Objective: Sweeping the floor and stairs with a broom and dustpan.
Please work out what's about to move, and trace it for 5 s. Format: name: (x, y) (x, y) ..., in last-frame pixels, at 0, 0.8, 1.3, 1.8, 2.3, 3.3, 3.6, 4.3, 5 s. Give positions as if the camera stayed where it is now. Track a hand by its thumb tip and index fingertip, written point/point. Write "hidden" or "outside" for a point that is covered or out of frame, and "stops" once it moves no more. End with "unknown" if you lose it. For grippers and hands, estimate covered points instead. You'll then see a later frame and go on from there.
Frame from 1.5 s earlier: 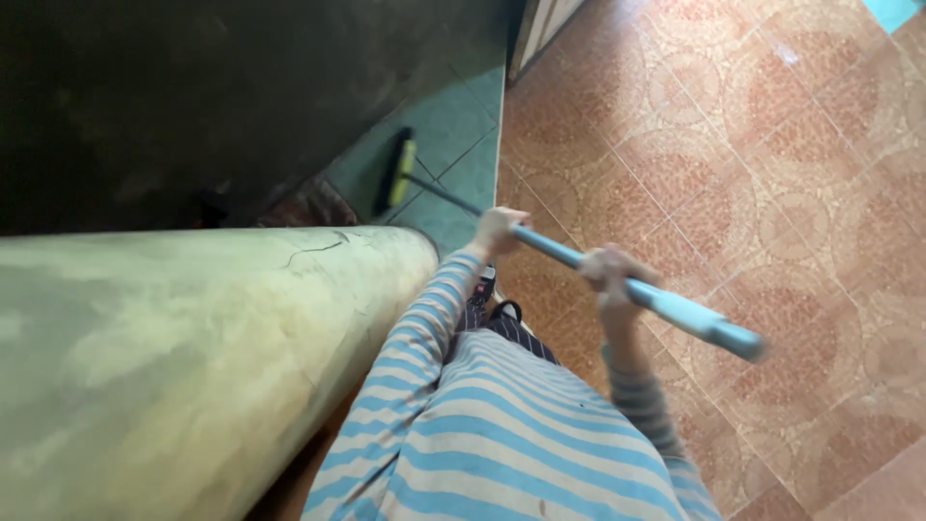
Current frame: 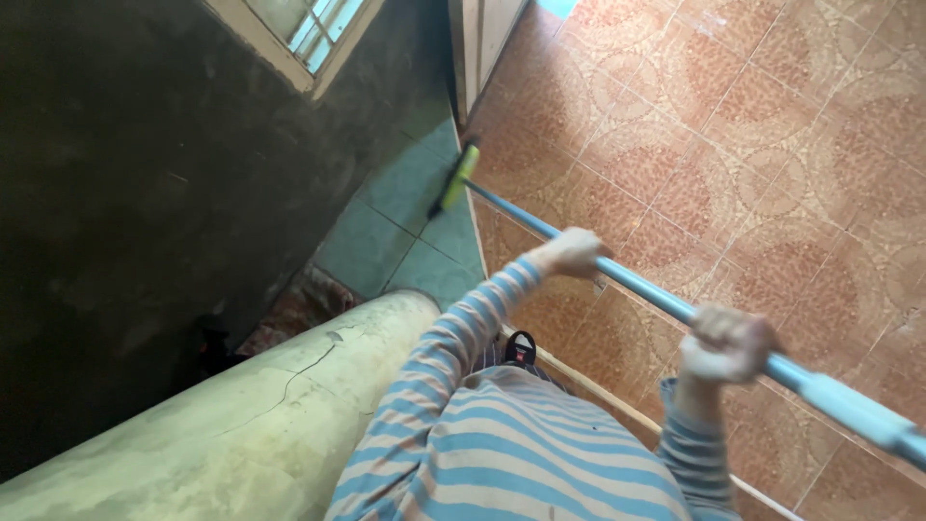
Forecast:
long-handled broom with green head: (605, 266) (674, 355) (557, 262) (512, 272) (659, 252) outside (619, 469) (622, 427) (666, 352)
left hand: (597, 269)/(599, 267) (671, 358)/(680, 356) (561, 253)/(558, 256) (513, 264)/(513, 264) (670, 261)/(663, 263) (751, 503)/(722, 479) (731, 444)/(704, 432) (701, 328)/(724, 339) (747, 380)/(723, 348)
right hand: (751, 322)/(732, 346) (884, 390)/(858, 438) (716, 322)/(714, 345) (588, 257)/(589, 286) (774, 315)/(799, 321) (602, 485)/(608, 493) (585, 435)/(580, 442) (588, 399)/(578, 409) (626, 302)/(614, 316)

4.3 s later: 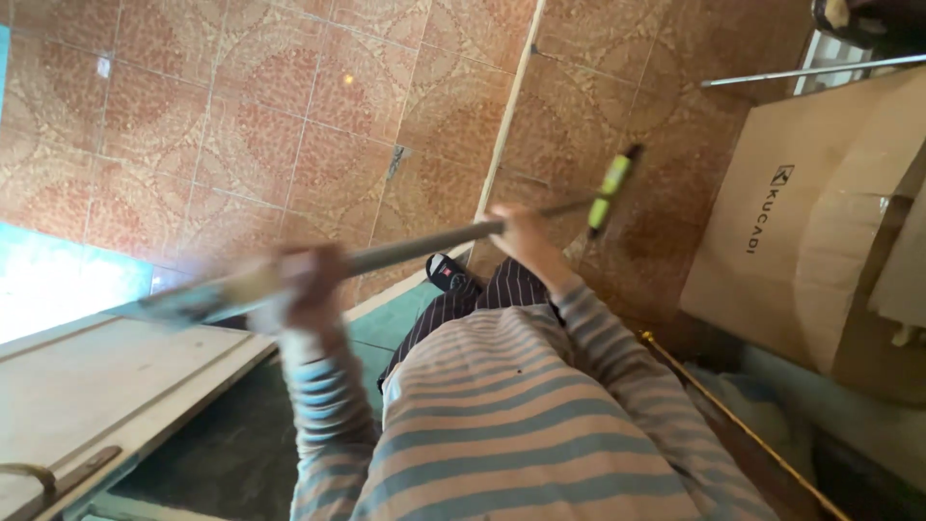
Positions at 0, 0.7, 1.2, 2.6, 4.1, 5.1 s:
long-handled broom with green head: (475, 232) (370, 240) (474, 231) (337, 90) outside outside
left hand: (296, 297)/(305, 253) (283, 349)/(258, 388) (328, 281)/(338, 281) (160, 164)/(179, 186) outside outside
right hand: (480, 220)/(494, 226) (364, 221)/(384, 226) (480, 217)/(493, 221) (345, 95)/(364, 102) outside outside

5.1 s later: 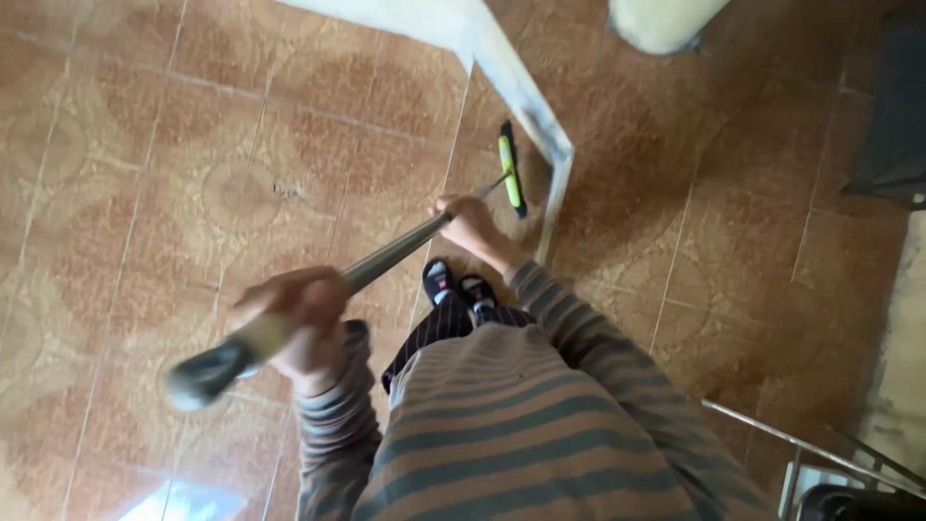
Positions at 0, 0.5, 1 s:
long-handled broom with green head: (431, 226) (421, 213) (370, 223)
left hand: (320, 269)/(319, 301) (333, 263)/(335, 274) (246, 272)/(250, 306)
right hand: (434, 208)/(439, 210) (424, 200)/(438, 205) (385, 215)/(395, 222)

